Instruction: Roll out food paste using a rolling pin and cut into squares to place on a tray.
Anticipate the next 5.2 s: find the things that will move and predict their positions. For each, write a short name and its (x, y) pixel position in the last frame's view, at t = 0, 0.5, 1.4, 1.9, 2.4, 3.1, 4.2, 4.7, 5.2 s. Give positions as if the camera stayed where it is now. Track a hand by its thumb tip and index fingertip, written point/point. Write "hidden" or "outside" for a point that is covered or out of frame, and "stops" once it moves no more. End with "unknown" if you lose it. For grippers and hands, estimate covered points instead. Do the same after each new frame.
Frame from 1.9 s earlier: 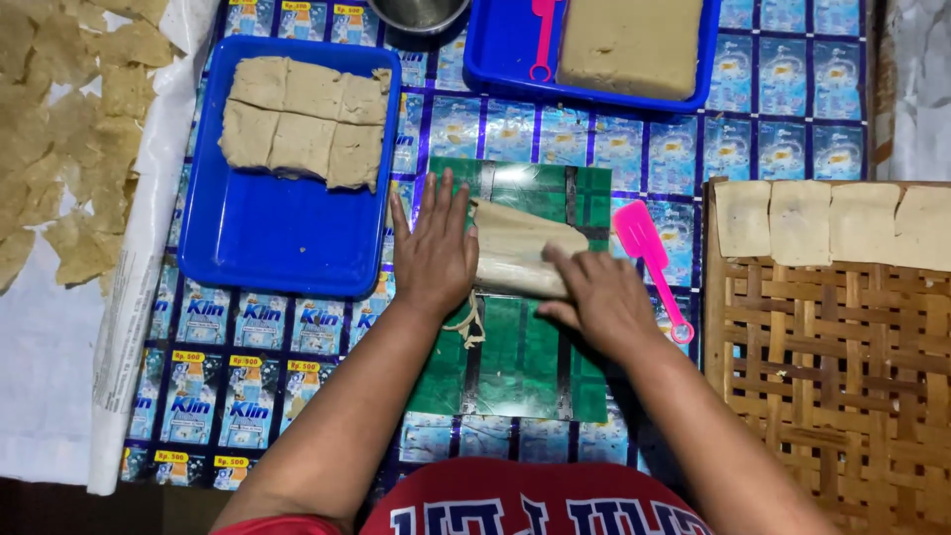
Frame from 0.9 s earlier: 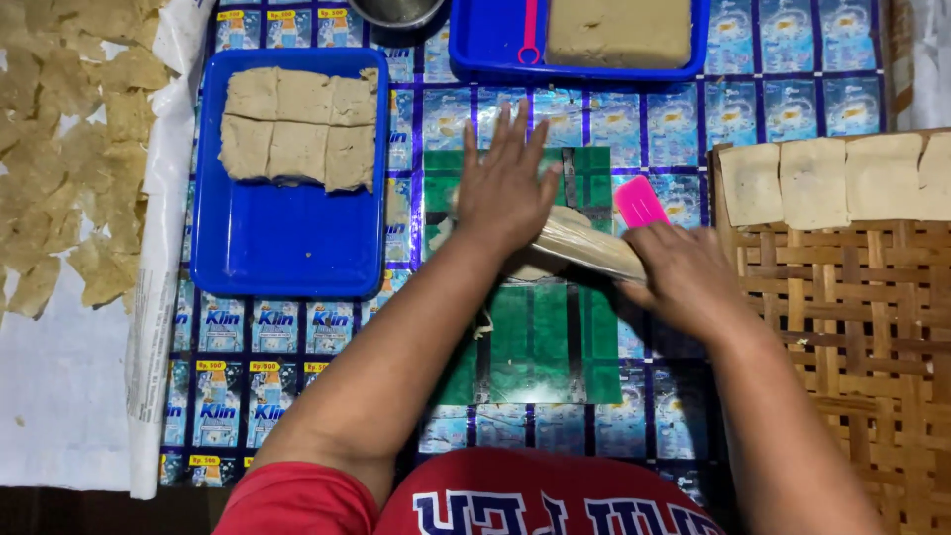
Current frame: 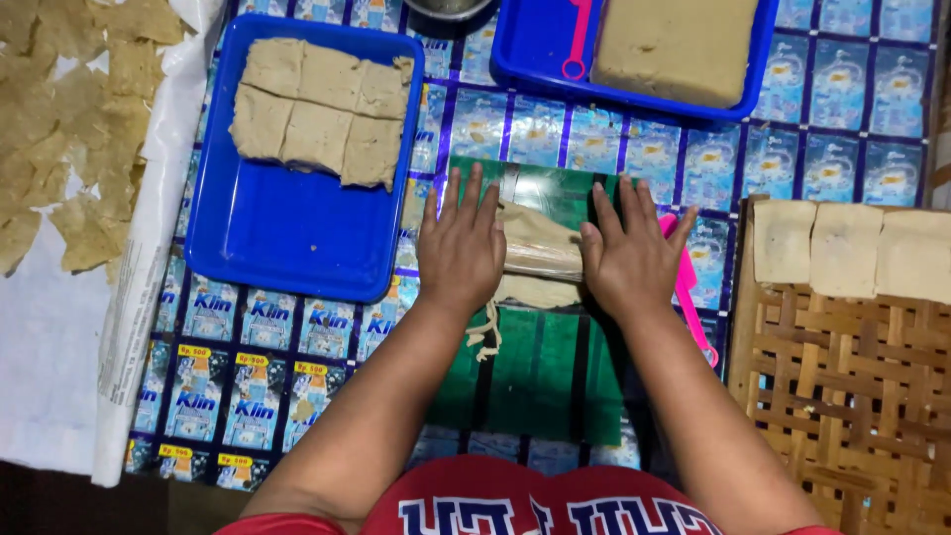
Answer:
wooden rolling pin: (541, 257) (542, 236) (529, 282) (460, 211) (438, 216) (439, 209) (439, 212) stops
pink plastic spatula: (687, 282) (687, 282) (669, 262) (607, 334) (589, 331) (596, 276) (684, 258) (635, 251) (563, 266)
left hand: (498, 224)/(495, 184) (499, 186)/(486, 142) (494, 324)/(471, 278) (464, 285)/(427, 244) (450, 300)/(458, 275) stops
right hand: (584, 223)/(598, 185) (585, 178)/(603, 145) (671, 281)/(687, 248) (603, 326)/(616, 334) (586, 327)/(598, 332) (594, 268)/(607, 273) (637, 247)/(645, 254) (592, 248)/(600, 249) (543, 259)/(559, 254)

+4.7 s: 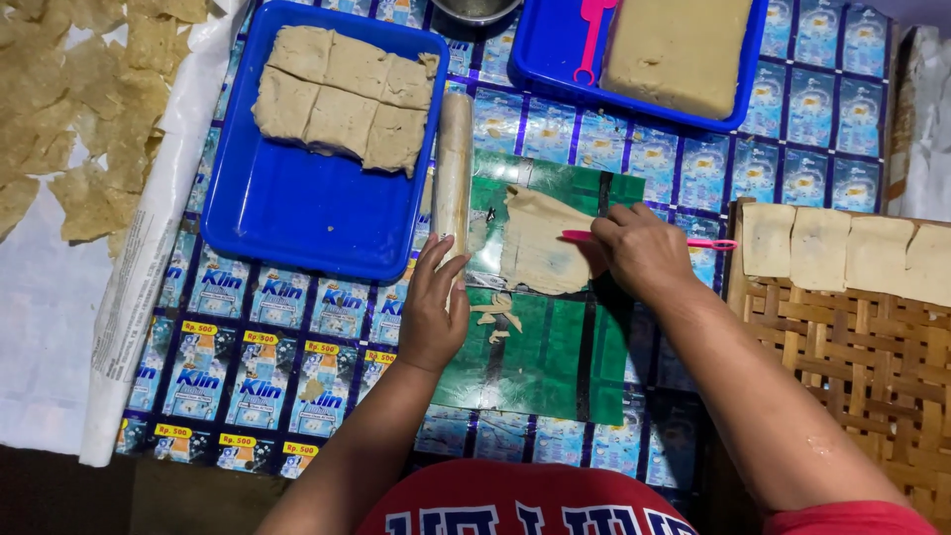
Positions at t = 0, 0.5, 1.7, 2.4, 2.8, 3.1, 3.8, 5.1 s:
pink plastic spatula: (639, 239) (572, 252) (521, 301) (659, 289) (655, 295) (638, 294) (575, 291) (642, 253)
right hand: (596, 239)/(603, 240) (549, 248)/(564, 244) (522, 286)/(537, 280) (639, 297)/(634, 277) (628, 296)/(616, 289) (611, 289)/(597, 285) (548, 292)/(541, 289) (630, 231)/(628, 197)

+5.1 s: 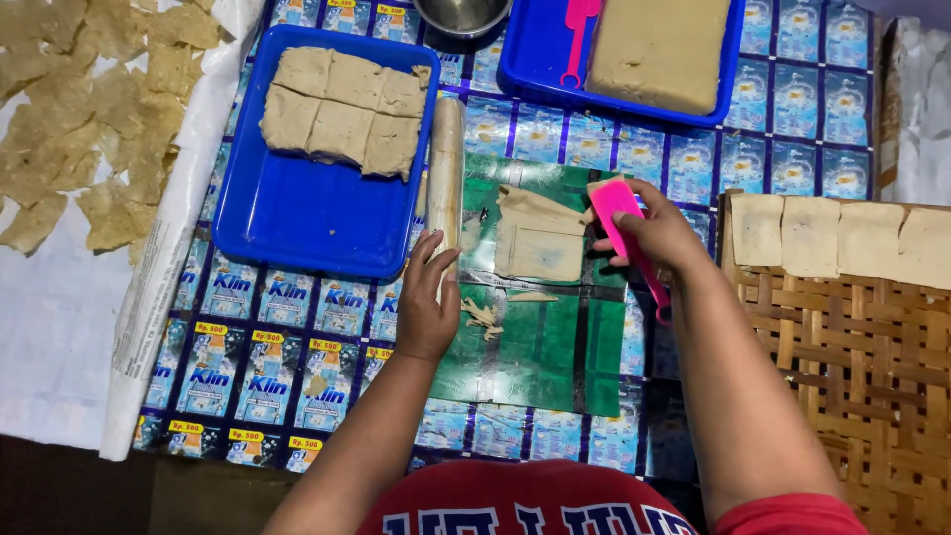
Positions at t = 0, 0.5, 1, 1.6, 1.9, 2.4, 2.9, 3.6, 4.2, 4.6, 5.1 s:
pink plastic spatula: (630, 238) (634, 253) (618, 254) (601, 298) (593, 296) (588, 286) (578, 289) (554, 290) stops
cut dough square: (545, 254) (545, 254) (545, 254) (545, 254) (556, 258) (544, 264) (552, 259) (757, 363) outside outside outside
left hand: (447, 273)/(461, 248) (446, 273)/(460, 248) (447, 274)/(461, 250) (533, 279)/(547, 256) (542, 251)/(556, 257) (540, 254)/(537, 250) (558, 268)/(563, 258) (773, 340)/(777, 326) (814, 391)/(815, 385) (824, 390)/(830, 386) (824, 394)/(828, 387)
right hand: (618, 218)/(616, 186) (625, 230)/(631, 211) (598, 253)/(617, 258) (596, 292)/(593, 311) (578, 295)/(588, 310) (578, 305)/(590, 297) (599, 280)/(590, 276) (864, 397)/(839, 373) outside outside outside

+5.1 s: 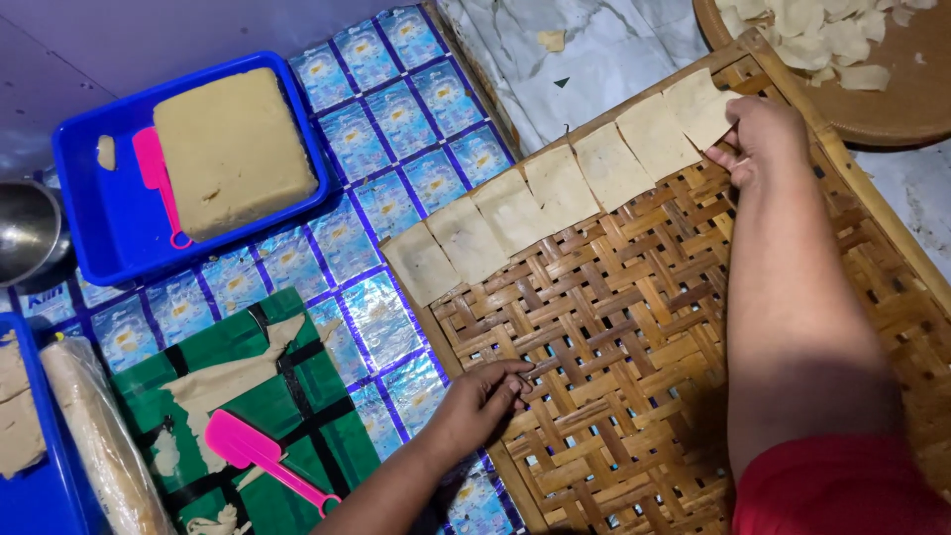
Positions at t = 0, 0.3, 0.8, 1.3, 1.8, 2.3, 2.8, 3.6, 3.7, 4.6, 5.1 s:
wooden rolling pin: (107, 446) (107, 446) (107, 446) (107, 446) (107, 446) (107, 446) (107, 446) (107, 446) (83, 437) (138, 443) (220, 380)
pink plastic spatula: (269, 458) (269, 458) (269, 458) (282, 390) (263, 318) (296, 329) (338, 313) (341, 334) (371, 340) (318, 364) (318, 364)
rolled sheet of dough: (223, 383) (223, 383) (223, 383) (223, 383) (213, 371) (172, 404) (137, 431) stops
left hand: (517, 386)/(529, 368) (512, 389)/(526, 372) (328, 462)/(343, 446) (163, 487)/(157, 460) (195, 377)/(200, 354) (167, 433)/(186, 415) (138, 452)/(112, 411) (155, 434)/(95, 409) (121, 466)/(30, 450) (111, 526)/(61, 494) (173, 420)/(159, 395)
right hand: (734, 111)/(726, 104) (750, 132)/(744, 140) (371, 417)/(357, 406) (308, 415)/(311, 394) (280, 318)/(290, 314) (321, 336)/(328, 325) (364, 336)/(362, 318) (373, 363)/(360, 334) (409, 375)/(387, 337) (153, 380)/(115, 360) (233, 342)/(270, 331)

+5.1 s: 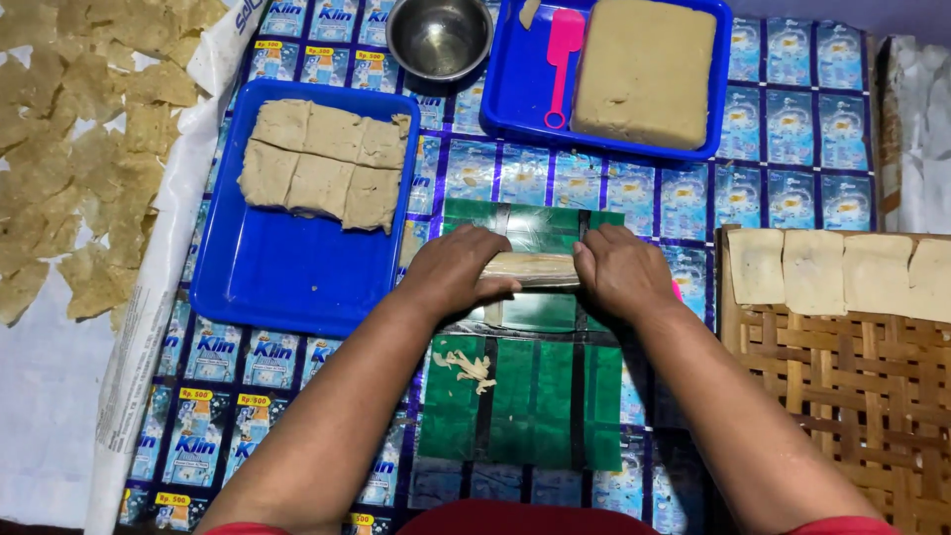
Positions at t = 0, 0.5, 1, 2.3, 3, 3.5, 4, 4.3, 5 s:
wooden rolling pin: (532, 270) (532, 272) (525, 272) (524, 294) (517, 314) (520, 313) (522, 327) (518, 347) (522, 345)
left hand: (514, 286)/(504, 256) (493, 231)/(479, 243) (483, 230)/(472, 243) (467, 252)/(468, 219) (467, 290)/(462, 253) (467, 282)/(468, 245) (458, 285)/(459, 234) (457, 316)/(455, 268) (496, 339)/(477, 284)
right hand: (574, 249)/(595, 256) (582, 254)/(592, 259) (578, 258)/(591, 254) (568, 258)/(571, 216) (569, 297)/(587, 257) (576, 291)/(576, 255) (578, 285)/(582, 243) (577, 322)/(577, 279) (582, 319)/(578, 283)

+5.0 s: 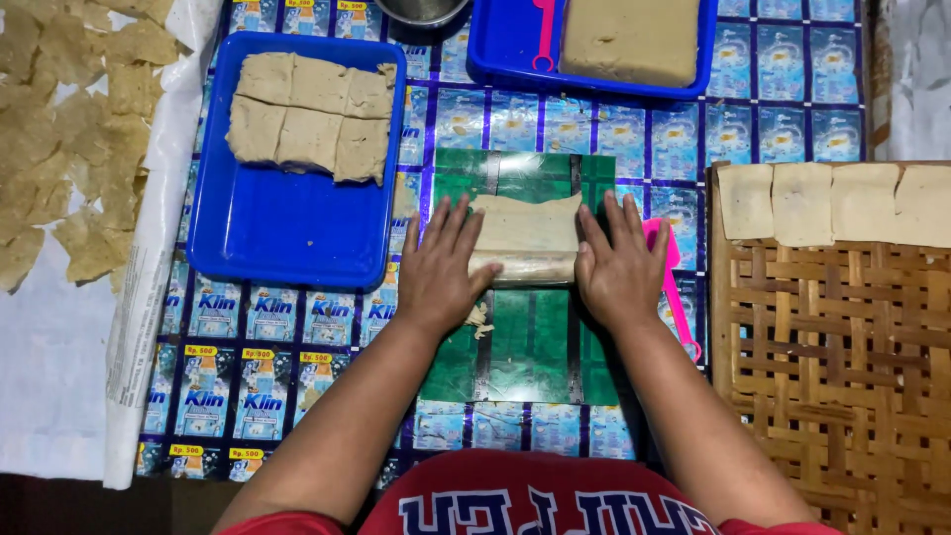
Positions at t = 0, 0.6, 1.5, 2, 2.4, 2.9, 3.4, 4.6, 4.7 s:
wooden rolling pin: (526, 267) (482, 188) (496, 195) (514, 251) (527, 253) (526, 252) (521, 220) (523, 199) (524, 200)
rolled sheet of dough: (526, 229) (532, 236) (521, 231) (509, 208) stops
small clump of dough scraps: (478, 318) (478, 318) (478, 318) (478, 318) (478, 318) (478, 318) (478, 318) (521, 265) (535, 258)
left hand: (501, 265)/(480, 213) (471, 264)/(452, 247) (474, 269)/(455, 248) (487, 280)/(480, 247) (487, 236)/(484, 212) (480, 228)/(473, 196) (468, 166)/(461, 135) (469, 140)/(455, 110) (471, 140)/(458, 111)
right hand: (585, 244)/(580, 208) (598, 274)/(606, 264) (537, 262)/(543, 267) (596, 189)/(608, 169) (576, 229)/(581, 188) (576, 236)/(602, 193) (570, 169)/(576, 122) (530, 271)/(529, 257) (541, 264)/(540, 248)

